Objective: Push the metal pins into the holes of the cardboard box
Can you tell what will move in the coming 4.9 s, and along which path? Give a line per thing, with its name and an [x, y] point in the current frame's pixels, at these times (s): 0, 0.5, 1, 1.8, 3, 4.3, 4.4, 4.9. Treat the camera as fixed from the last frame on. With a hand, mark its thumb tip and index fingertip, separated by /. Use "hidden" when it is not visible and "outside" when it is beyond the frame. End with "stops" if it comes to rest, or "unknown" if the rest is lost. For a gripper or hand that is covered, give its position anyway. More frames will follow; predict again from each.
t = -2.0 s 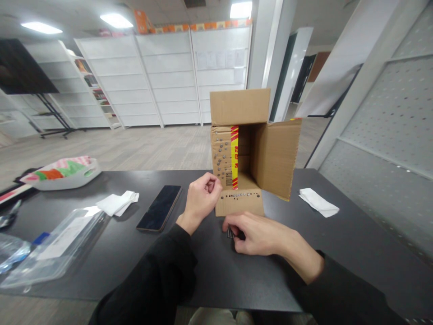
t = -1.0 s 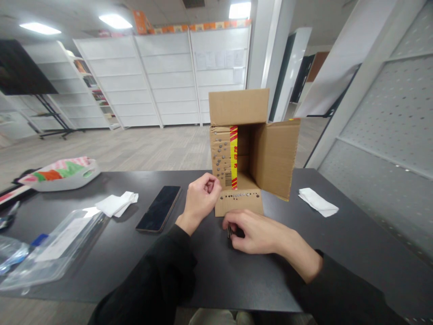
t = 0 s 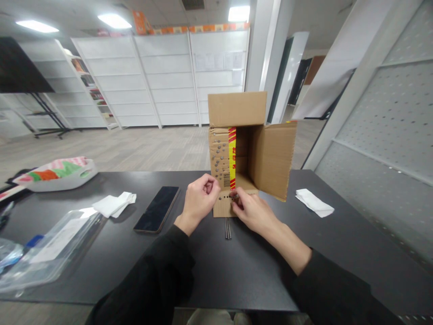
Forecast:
thin metal pin: [232, 196] [232, 196] [231, 196] [231, 203] [230, 229] [230, 232] [230, 232] [231, 229]
right hand: [235, 203]/[232, 198] [235, 203]/[233, 198] [235, 202]/[233, 199] [235, 209]/[234, 208] [241, 239]/[236, 235] [234, 241]/[226, 236] [233, 242]/[226, 236] [235, 208]/[232, 203]

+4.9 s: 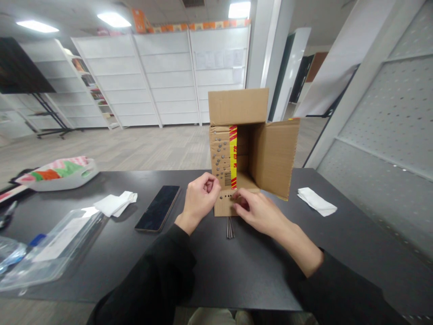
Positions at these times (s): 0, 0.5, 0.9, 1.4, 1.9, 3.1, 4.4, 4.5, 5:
right hand: [236, 207]/[233, 202] [238, 199]/[236, 197] [236, 198]/[235, 197] [236, 199]/[234, 197] [238, 198]/[236, 197] [238, 196]/[237, 196] stops

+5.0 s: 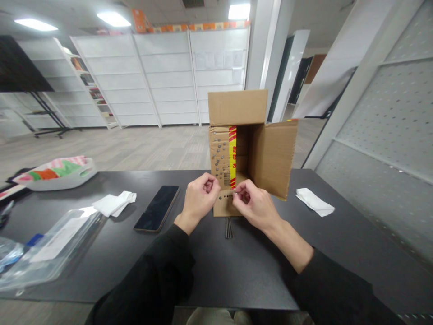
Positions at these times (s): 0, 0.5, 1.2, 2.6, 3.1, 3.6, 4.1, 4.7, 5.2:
thin metal pin: [234, 192] [236, 195] [236, 217] [232, 229] stops
right hand: [237, 196]/[237, 194] [239, 200]/[237, 198] [246, 221]/[238, 222] [243, 243]/[230, 239] [242, 210]/[239, 208] [239, 198]/[235, 196] stops

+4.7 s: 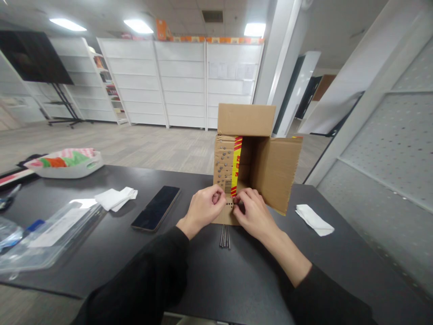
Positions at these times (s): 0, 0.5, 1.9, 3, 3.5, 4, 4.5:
thin metal pin: [234, 203] [234, 203] [235, 203] [234, 201] [235, 198] [236, 198] [237, 195]
left hand: [222, 195]/[220, 200] [223, 196]/[221, 200] [223, 196]/[222, 201] [223, 197]/[222, 201] [227, 202]/[228, 201] stops
right hand: [238, 206]/[236, 206] [239, 206]/[237, 206] [240, 207]/[237, 205] [239, 200]/[239, 201] [239, 198]/[240, 198] [242, 197]/[242, 197] [242, 196]/[241, 193]

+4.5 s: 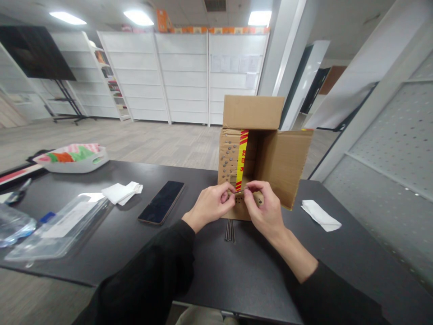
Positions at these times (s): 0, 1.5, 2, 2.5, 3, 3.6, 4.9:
thin metal pin: [243, 190] [241, 206] [240, 232] [236, 231] stops
right hand: [248, 191]/[247, 188] [245, 209]/[247, 216] [246, 232]/[253, 240] [240, 232]/[248, 242] [238, 231]/[245, 241] [240, 239]/[243, 240] [245, 203]/[244, 198]

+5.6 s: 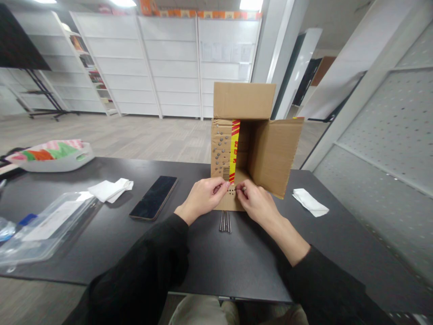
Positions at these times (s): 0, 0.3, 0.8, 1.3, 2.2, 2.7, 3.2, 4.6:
thin metal pin: [236, 190] [236, 190] [237, 189] [236, 189] [234, 189] [236, 187] [237, 184] [231, 226]
right hand: [239, 191]/[239, 191] [240, 190]/[239, 190] [239, 190]/[239, 190] [239, 193]/[238, 192] [237, 193]/[237, 190] [238, 188]/[238, 186] [239, 185]/[240, 184] [239, 236]/[237, 239]

